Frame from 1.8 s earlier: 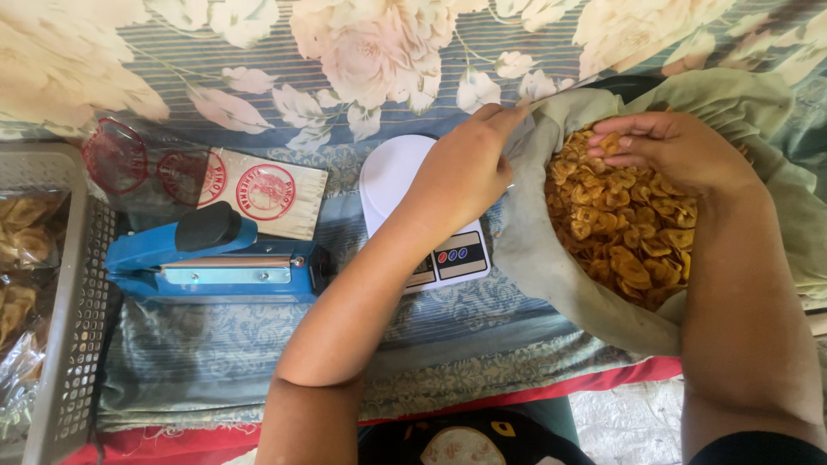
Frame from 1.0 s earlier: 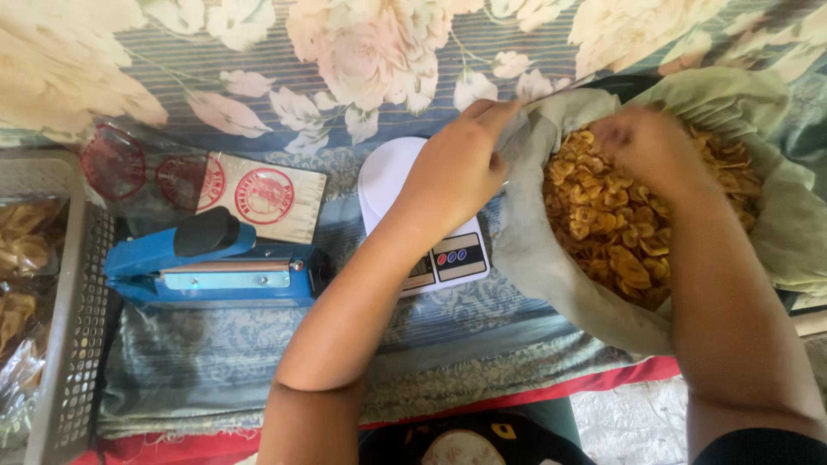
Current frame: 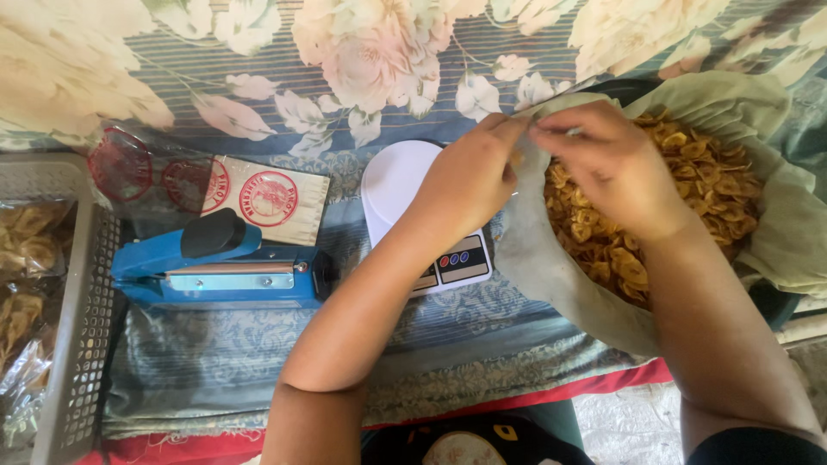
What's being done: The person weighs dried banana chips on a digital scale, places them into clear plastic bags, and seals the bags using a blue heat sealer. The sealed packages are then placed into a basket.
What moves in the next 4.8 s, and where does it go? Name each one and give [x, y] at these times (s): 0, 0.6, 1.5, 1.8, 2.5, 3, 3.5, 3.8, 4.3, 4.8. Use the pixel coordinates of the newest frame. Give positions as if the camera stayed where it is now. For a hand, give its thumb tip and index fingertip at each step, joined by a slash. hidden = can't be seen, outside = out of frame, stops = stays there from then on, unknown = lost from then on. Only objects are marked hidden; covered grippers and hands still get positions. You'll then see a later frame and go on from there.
clear plastic bag: [525, 155] [517, 147] [517, 149] [516, 149] [517, 144] [521, 152] [514, 149] [514, 150] [513, 143] [509, 145]
left hand: [504, 171]/[527, 125] [499, 165]/[527, 102] [496, 168]/[522, 113] [495, 169]/[521, 112] [495, 164]/[524, 103] [505, 173]/[531, 120] [493, 166]/[525, 111] [494, 169]/[523, 112] [489, 161]/[523, 101] [490, 164]/[523, 105]
right hand: [567, 158]/[544, 143] [607, 149]/[610, 140] [572, 144]/[572, 133] [594, 113]/[590, 106] [579, 151]/[571, 132] [562, 152]/[550, 143] [590, 142]/[591, 131] [591, 121]/[591, 110] [587, 133]/[579, 121] [577, 163]/[576, 145]

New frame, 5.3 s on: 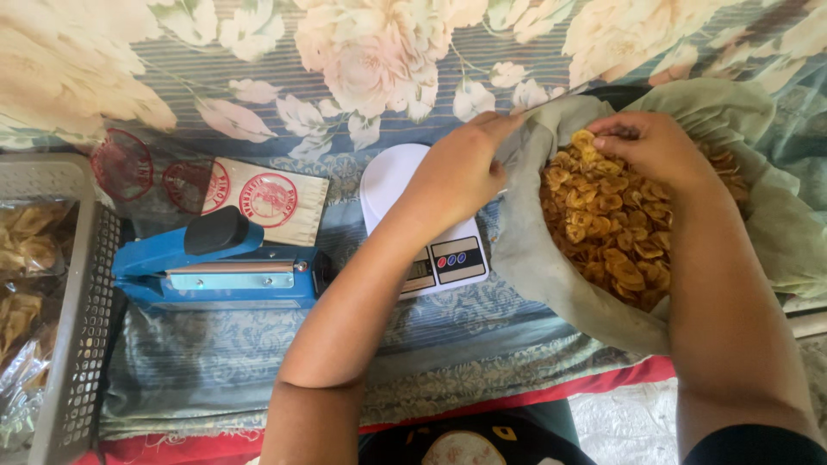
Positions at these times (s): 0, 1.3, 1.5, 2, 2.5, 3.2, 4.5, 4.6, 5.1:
clear plastic bag: [513, 150] [518, 146] [519, 145] [520, 149] [528, 157] [524, 164] [529, 162] [534, 163] [546, 163]
banana chip: hidden hidden hidden [606, 161] [600, 134] hidden hidden hidden hidden
left hand: [493, 168]/[524, 110] [499, 164]/[528, 108] [498, 163]/[528, 108] [500, 168]/[531, 109] [510, 174]/[536, 124] [517, 180]/[534, 138] [521, 170]/[541, 126] [526, 167]/[544, 131] [532, 165]/[555, 135]
right hand: [598, 147]/[593, 132] [606, 173]/[599, 160] [581, 182]/[570, 165] [612, 161]/[597, 152] [600, 116]/[597, 103] [546, 138]/[543, 130] [588, 138]/[579, 126] [577, 139]/[569, 129] [585, 138]/[580, 128]

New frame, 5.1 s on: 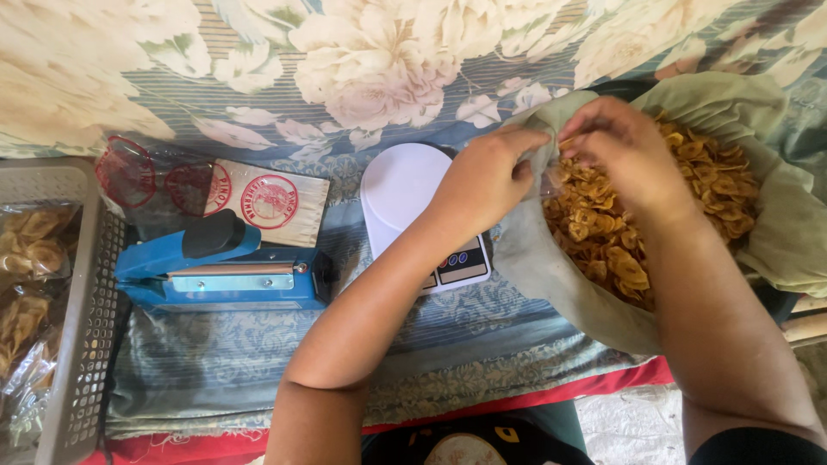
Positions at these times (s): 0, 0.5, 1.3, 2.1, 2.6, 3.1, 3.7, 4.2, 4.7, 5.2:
clear plastic bag: [539, 165] [530, 162] [519, 157] [516, 155] [514, 154] [512, 152] [517, 157] [502, 153] [518, 158] [502, 152]
left hand: [524, 167]/[547, 137] [512, 162]/[535, 128] [504, 156]/[528, 115] [499, 162]/[525, 118] [500, 159]/[524, 115] [497, 156]/[519, 112] [502, 164]/[526, 121] [487, 153]/[511, 110] [506, 167]/[528, 120] [488, 151]/[516, 102]
right hand: [578, 139]/[573, 129] [621, 134]/[615, 124] [597, 159]/[595, 146] [595, 144]/[583, 130] [603, 131]/[597, 122] [564, 184]/[554, 166] [587, 141]/[582, 129] [564, 171]/[560, 157] [583, 143]/[575, 114] [555, 209]/[542, 186]

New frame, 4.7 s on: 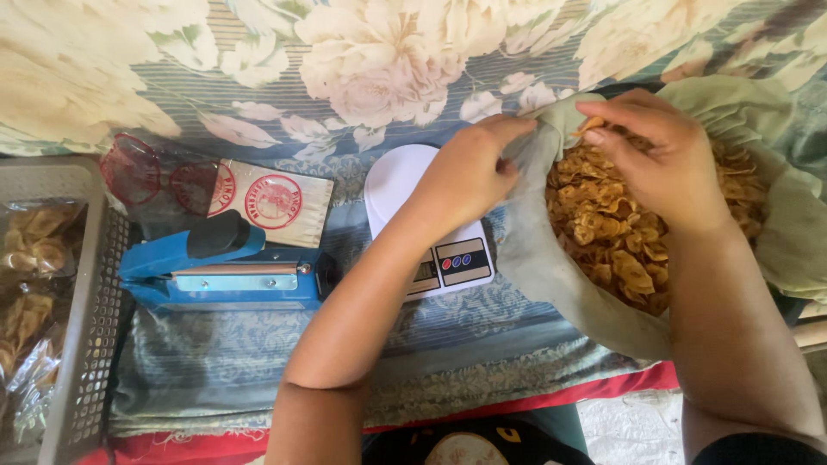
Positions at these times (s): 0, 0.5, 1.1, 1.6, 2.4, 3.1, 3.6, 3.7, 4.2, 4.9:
clear plastic bag: [523, 158] [507, 152] [506, 150] [507, 153] [507, 154] [509, 154] [511, 158] [512, 157] [536, 175] [554, 181]
banana chip: hidden hidden hidden hidden hidden hidden hidden [568, 160] [550, 148] [564, 150]
left hand: [511, 167]/[533, 120] [493, 150]/[521, 102] [489, 153]/[516, 108] [492, 156]/[519, 111] [492, 158]/[520, 112] [493, 161]/[523, 111] [493, 164]/[526, 115] [495, 165]/[523, 122] [540, 167]/[546, 144] [554, 174]/[560, 144]
right hand: [589, 143]/[581, 114] [559, 210]/[547, 186] [604, 174]/[596, 166] [586, 180]/[579, 169] [597, 180]/[585, 166] [582, 179]/[581, 169] [568, 191]/[566, 164] [569, 178]/[568, 150] [555, 171]/[544, 135] [564, 159]/[559, 138]

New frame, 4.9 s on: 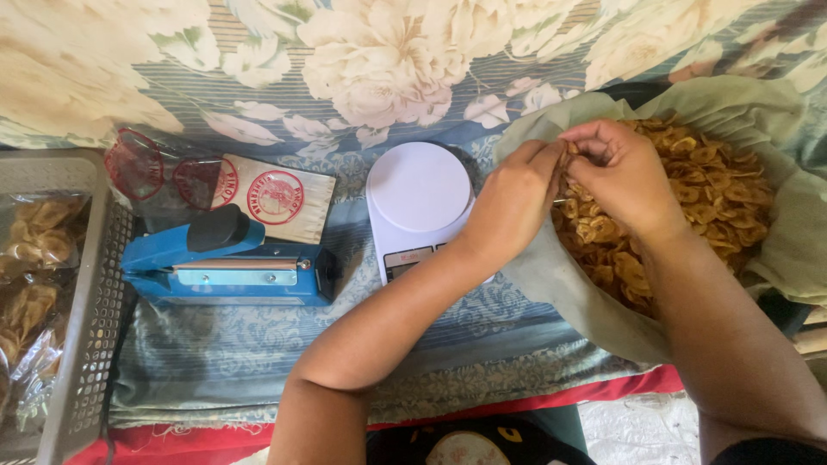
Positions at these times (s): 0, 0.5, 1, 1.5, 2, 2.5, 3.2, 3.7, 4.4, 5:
clear plastic bag: [556, 183] [551, 182] [518, 173] [494, 151] [499, 160] [507, 169] [492, 144] [506, 169] [502, 175] [478, 158]
left hand: [556, 176]/[563, 146] [547, 166]/[553, 145] [508, 155]/[527, 146] [476, 131]/[501, 113] [486, 141]/[516, 125] [498, 152]/[528, 132] [471, 128]/[498, 105] [493, 153]/[520, 135] [489, 153]/[521, 146] [480, 141]/[487, 128]
right hand: [568, 160]/[563, 139] [579, 163]/[571, 136] [560, 157]/[554, 144] [568, 188]/[563, 172] [608, 166]/[602, 161] [582, 149]/[583, 139] [563, 211]/[564, 192] [602, 131]/[603, 118] [532, 186]/[543, 171] [580, 160]/[578, 148]

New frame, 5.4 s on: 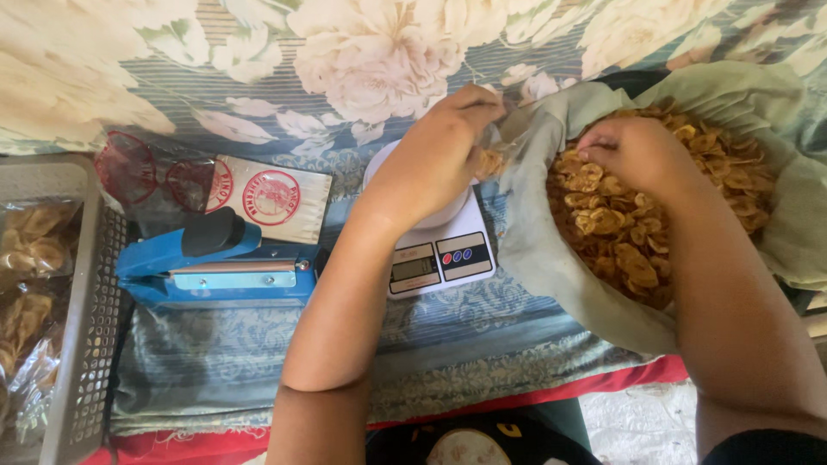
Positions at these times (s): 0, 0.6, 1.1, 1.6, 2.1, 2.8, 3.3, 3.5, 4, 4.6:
clear plastic bag: [494, 147] [508, 151] [495, 147] [472, 136] [507, 156] [518, 165] [479, 138] [483, 152] [498, 159] [479, 162]
left hand: [484, 157]/[502, 112] [494, 175]/[516, 133] [485, 165]/[496, 121] [448, 145]/[462, 130] [490, 161]/[506, 144] [500, 151]/[498, 134] [479, 107]/[465, 117] [478, 124]/[483, 117] [475, 148]/[499, 121] [469, 132]/[469, 126]
right hand: [582, 156]/[579, 148] [542, 151]/[530, 137] [574, 162]/[566, 147] [576, 171]/[568, 158] [536, 131]/[533, 111] [547, 152]/[546, 140] [560, 189]/[557, 171] [566, 176]/[562, 166] [576, 145]/[566, 134] [530, 185]/[497, 161]

